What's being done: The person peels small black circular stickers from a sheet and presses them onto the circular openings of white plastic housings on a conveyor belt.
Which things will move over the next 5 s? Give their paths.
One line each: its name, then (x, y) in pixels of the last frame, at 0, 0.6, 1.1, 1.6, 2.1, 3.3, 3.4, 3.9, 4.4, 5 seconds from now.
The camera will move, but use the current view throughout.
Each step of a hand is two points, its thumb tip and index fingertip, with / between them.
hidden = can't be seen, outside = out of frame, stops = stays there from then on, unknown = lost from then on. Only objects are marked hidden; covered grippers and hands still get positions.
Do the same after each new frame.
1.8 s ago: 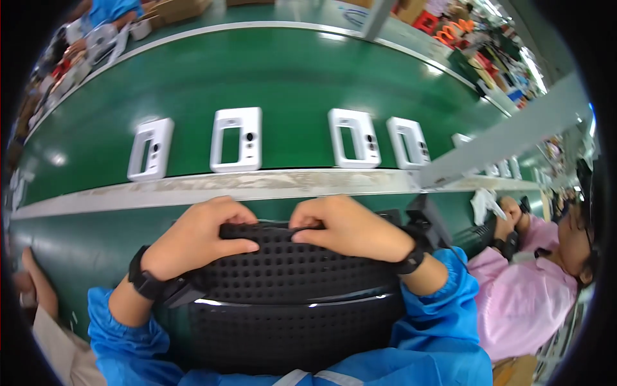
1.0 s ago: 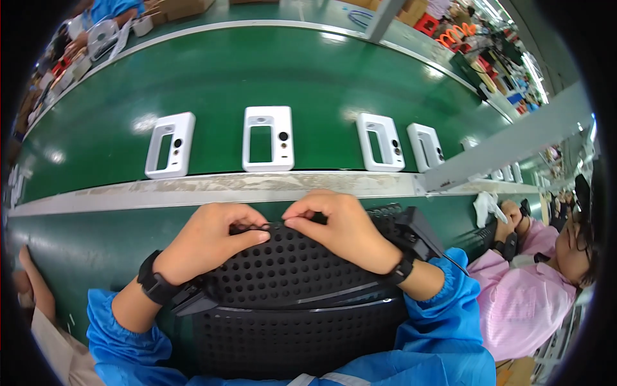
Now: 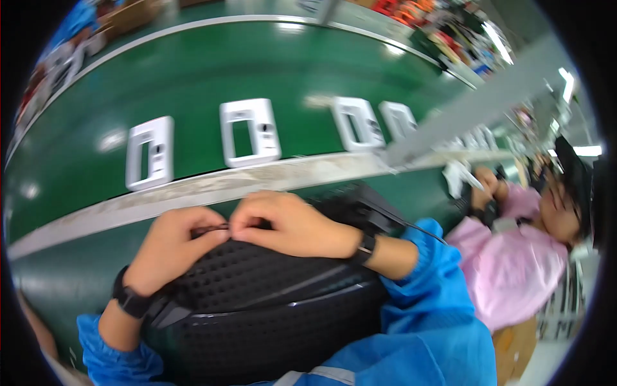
black perforated sticker sheet: (260, 270) (242, 272) (236, 282) (243, 277) (241, 277) (270, 264) (270, 266) (151, 195) (96, 201) (160, 206)
left hand: (220, 241)/(217, 236) (199, 242)/(198, 238) (210, 251)/(207, 245) (212, 250)/(210, 245) (209, 249)/(208, 243) (215, 249)/(213, 244) (214, 250)/(212, 244) (63, 228)/(65, 209) (41, 231)/(49, 208) (72, 245)/(81, 229)
right hand: (238, 241)/(237, 236) (216, 247)/(215, 241) (232, 245)/(229, 243) (228, 234)/(224, 232) (227, 235)/(224, 235) (379, 229)/(362, 194) (377, 232)/(361, 197) (333, 324)/(322, 307) (329, 383)/(326, 379) outside

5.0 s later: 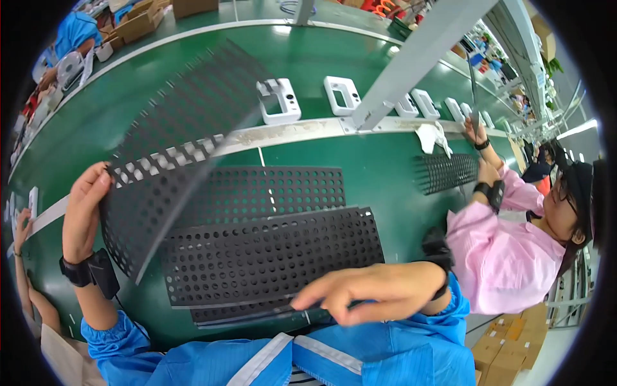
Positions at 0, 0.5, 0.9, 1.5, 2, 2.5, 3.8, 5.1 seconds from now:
black perforated sticker sheet: (178, 154) (247, 251) (257, 232) (245, 257) (240, 269) (264, 231) (263, 225) (212, 271)
left hand: (104, 175)/(113, 168) (160, 230)/(160, 224) (210, 226)/(209, 221) (211, 243)/(208, 234) (220, 251)/(219, 241) (217, 223)/(215, 219) (213, 217)/(212, 211) (188, 258)/(187, 248)
right hand: (347, 324)/(344, 323) (314, 223)/(313, 221) (246, 287)/(248, 286) (254, 314)/(253, 312) (263, 324)/(258, 320) (255, 287)/(255, 286) (256, 281)/(250, 282) (229, 330)/(230, 327)

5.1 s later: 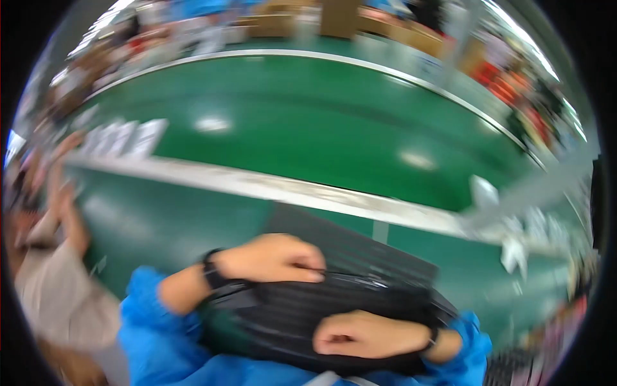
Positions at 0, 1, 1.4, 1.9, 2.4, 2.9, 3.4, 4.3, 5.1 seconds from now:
black perforated sticker sheet: (333, 299) (368, 281) (380, 274) (377, 275) (378, 276) (367, 284) (354, 293) (351, 300) (368, 298)
right hand: (327, 351)/(325, 348) (371, 316)/(368, 314) (365, 314)/(360, 313) (362, 317)/(358, 316) (362, 319)/(358, 317) (369, 324)/(365, 323) (350, 337)/(347, 335) (351, 341)/(348, 337) (359, 339)/(355, 336)

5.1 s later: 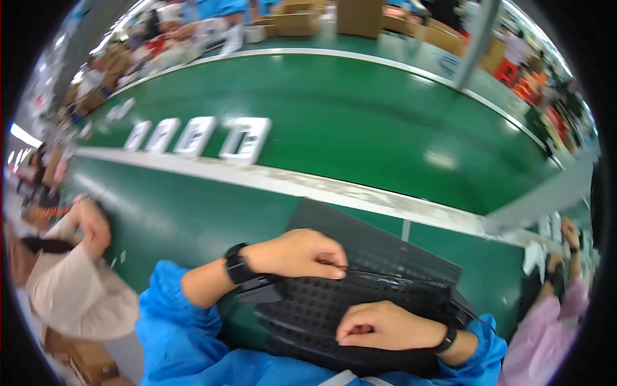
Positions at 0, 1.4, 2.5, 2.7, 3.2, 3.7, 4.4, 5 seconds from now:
black perforated sticker sheet: (352, 297) (367, 270) (347, 296) (346, 298) (342, 299) (336, 296) (338, 293) (360, 288)
small black ring sticker: hidden hidden hidden hidden hidden (339, 166) (358, 167) (372, 161)
left hand: (337, 277)/(335, 269) (331, 254)/(330, 248) (331, 276)/(330, 268) (329, 277)/(328, 269) (327, 275)/(324, 268) (327, 278)/(324, 271) (327, 276)/(324, 269) (339, 266)/(337, 258)
right hand: (343, 342)/(339, 339) (347, 318)/(343, 315) unknown

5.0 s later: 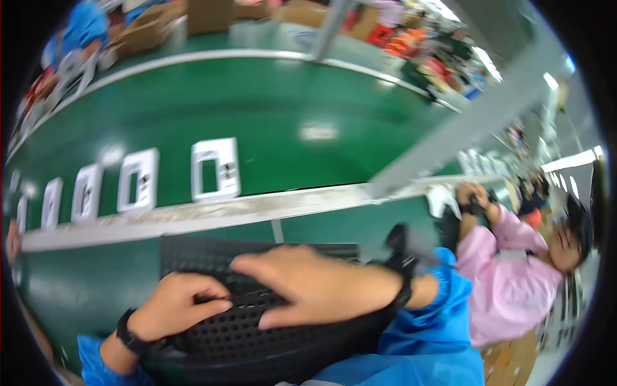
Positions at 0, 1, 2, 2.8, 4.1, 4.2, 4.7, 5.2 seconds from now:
black perforated sticker sheet: (260, 323) (301, 316) (276, 338) (263, 336) (268, 334) (269, 332) (263, 326) (263, 327)
small black ring sticker: hidden hidden hidden (254, 299) (264, 301) (267, 299) (256, 292) (257, 295)
left hand: (227, 311)/(223, 302) (247, 301)/(241, 292) (235, 324)/(230, 307) (235, 315)/(231, 302) (250, 317)/(247, 304) (248, 314)/(245, 302) (240, 307)/(238, 297) (239, 305)/(238, 296)
right hand: (263, 308)/(241, 261) (270, 297)/(270, 284) (290, 311)/(284, 295) (264, 299)/(260, 293) (273, 298)/(272, 293) (276, 298)/(274, 293) (264, 293)/(264, 287) (263, 296)/(263, 291)

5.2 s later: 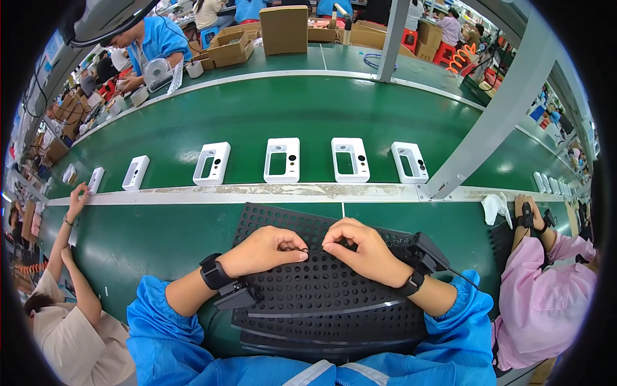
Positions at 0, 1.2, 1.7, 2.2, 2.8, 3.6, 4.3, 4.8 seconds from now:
black perforated sticker sheet: (318, 282) (326, 279) (325, 277) (324, 276) (316, 280) (317, 271) (317, 268) (309, 267)
small black ring sticker: (322, 247) (312, 166) (325, 167) (336, 165) (356, 158) stops
left hand: (304, 259)/(305, 254) (301, 265)/(301, 260) (301, 264)/(301, 260) (301, 264)/(301, 259) (298, 262)/(299, 254) (294, 254)/(295, 247) (291, 248)/(291, 247) (294, 244)/(295, 240)
right hand: (327, 250)/(327, 246) (320, 167)/(320, 168) (333, 166)/(333, 167) (346, 160)/(345, 157) (322, 262)/(318, 249) (319, 242)/(316, 235) (325, 292)/(322, 289) (307, 261)/(304, 257)

